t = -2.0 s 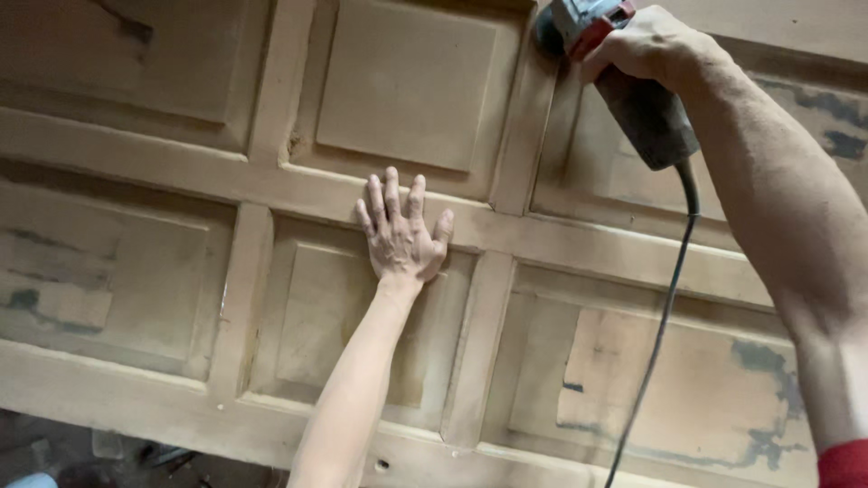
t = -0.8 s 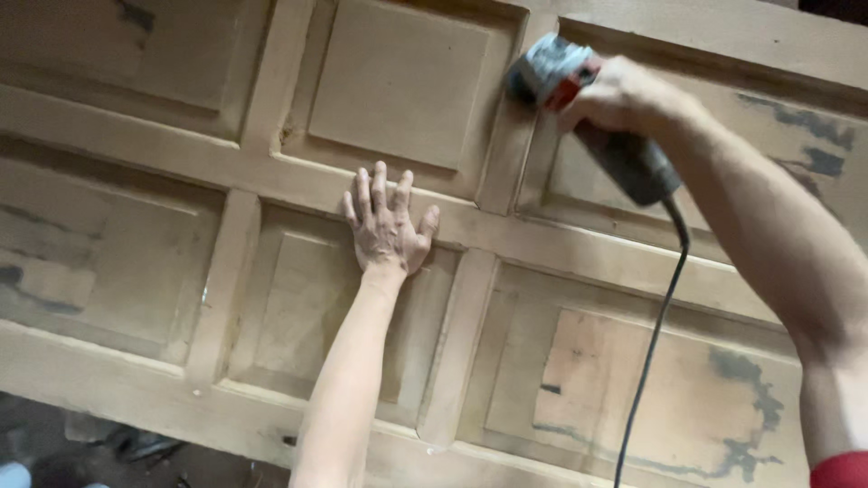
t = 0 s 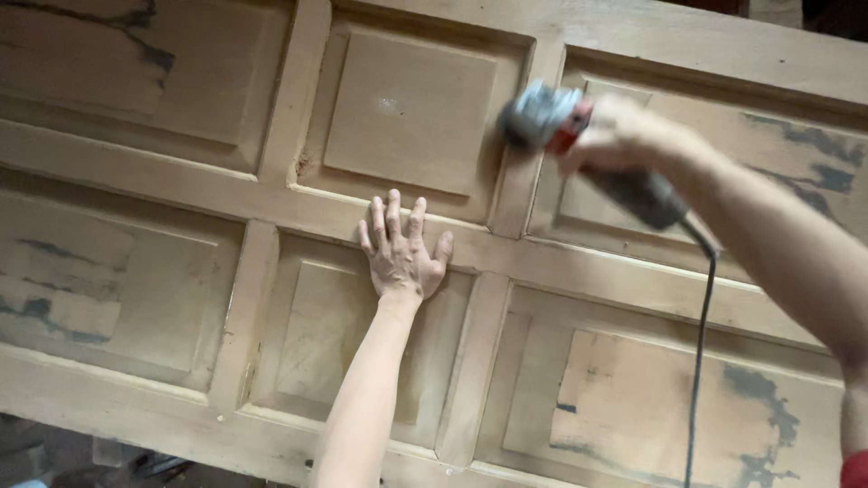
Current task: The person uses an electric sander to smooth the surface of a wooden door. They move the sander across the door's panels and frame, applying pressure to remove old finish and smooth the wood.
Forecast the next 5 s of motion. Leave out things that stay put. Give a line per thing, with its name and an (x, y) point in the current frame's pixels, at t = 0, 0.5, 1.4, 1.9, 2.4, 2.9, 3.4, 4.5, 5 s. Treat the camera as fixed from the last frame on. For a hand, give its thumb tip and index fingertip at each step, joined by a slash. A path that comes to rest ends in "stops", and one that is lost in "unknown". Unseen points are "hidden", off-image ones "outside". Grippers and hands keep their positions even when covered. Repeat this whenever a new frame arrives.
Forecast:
corded gray and red electric sander: (591, 152) (600, 113) (598, 209) (598, 145) (571, 253) (542, 302) (706, 364) (532, 403) (539, 381)
left hand: (446, 237)/(419, 198) (446, 236)/(419, 198) (445, 235)/(419, 198) (444, 236)/(419, 199) (443, 229)/(418, 193) (440, 227)/(421, 195) (451, 231)/(420, 194) (476, 372)/(465, 333) (550, 382)/(553, 347)
right hand: (566, 172)/(568, 143) (575, 131)/(582, 111) (576, 228)/(581, 197) (575, 168)/(584, 142) (555, 271)/(551, 225) (517, 320)/(520, 264) (666, 354)/(689, 335) (517, 414)/(533, 358) (542, 389)/(540, 358)

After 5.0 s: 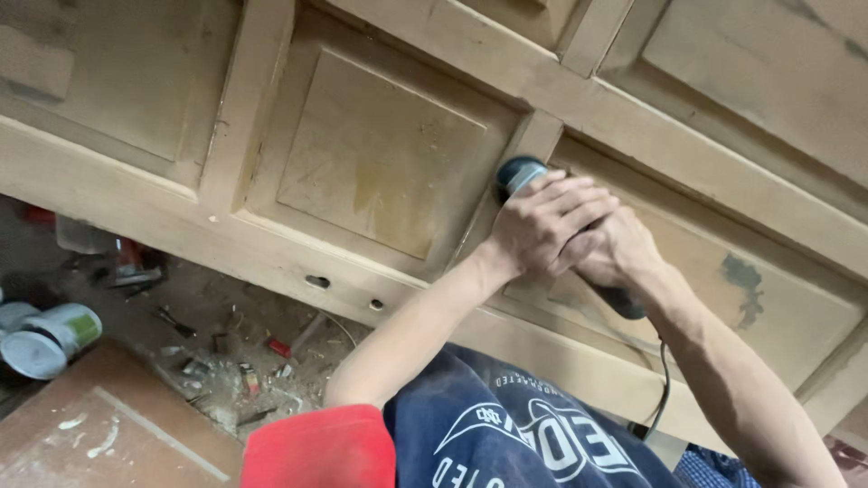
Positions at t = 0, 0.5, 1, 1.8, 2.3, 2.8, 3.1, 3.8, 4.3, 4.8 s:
corded gray and red electric sander: (572, 236) (600, 160) (702, 253) (421, 84) (594, 192) (702, 256) (655, 236) (627, 198) (747, 263) (801, 280)
left hand: (601, 230)/(611, 197) (642, 118)/(643, 107) (752, 236)/(757, 224) outside (641, 114)/(642, 114) (757, 230)/(772, 220) (711, 203)/(715, 190) (535, 156)/(523, 94) (620, 190)/(630, 136) (634, 189)/(637, 133)
right hand: (564, 247)/(568, 219) (574, 161)/(581, 149) (676, 237)/(684, 222) (414, 62)/(447, 50) (583, 151)/(597, 150) (692, 238)/(700, 230) (647, 217)/(656, 207) (594, 184)/(623, 166) (736, 250)/(748, 248) (780, 230)/(796, 224)

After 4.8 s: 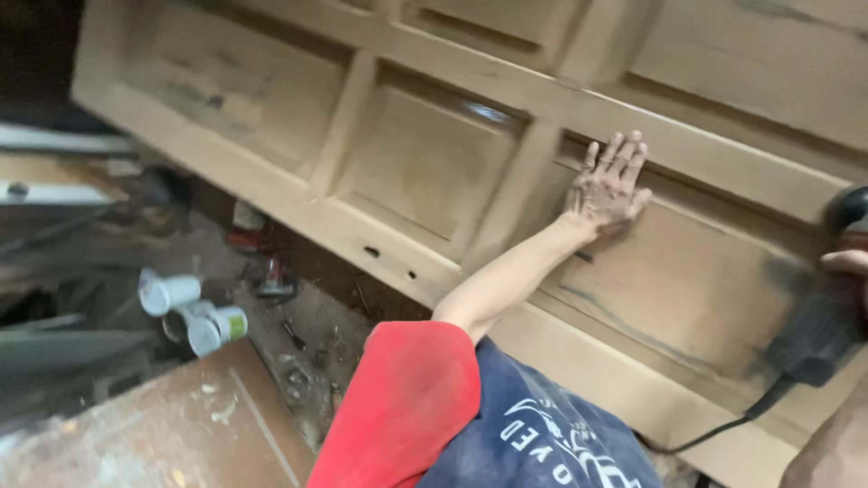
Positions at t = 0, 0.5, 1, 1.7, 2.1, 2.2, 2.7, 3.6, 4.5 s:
corded gray and red electric sander: (835, 290) (539, 150) (323, 183) (369, 121) (374, 96) (360, 122) (316, 204) (409, 11) outside
left hand: (640, 198)/(635, 147) (408, 154)/(392, 127) (275, 179)/(275, 157) (355, 76)/(369, 81) (363, 50)/(374, 52) (345, 82)/(359, 82) (295, 177)/(306, 169) outside outside
right hand: (796, 232)/(822, 228) (516, 142)/(531, 133) (337, 206)/(357, 178) (368, 127)/(381, 104) (370, 106)/(376, 87) (361, 126)/(367, 111) (327, 213)/(341, 210) (393, 24)/(409, 4) outside

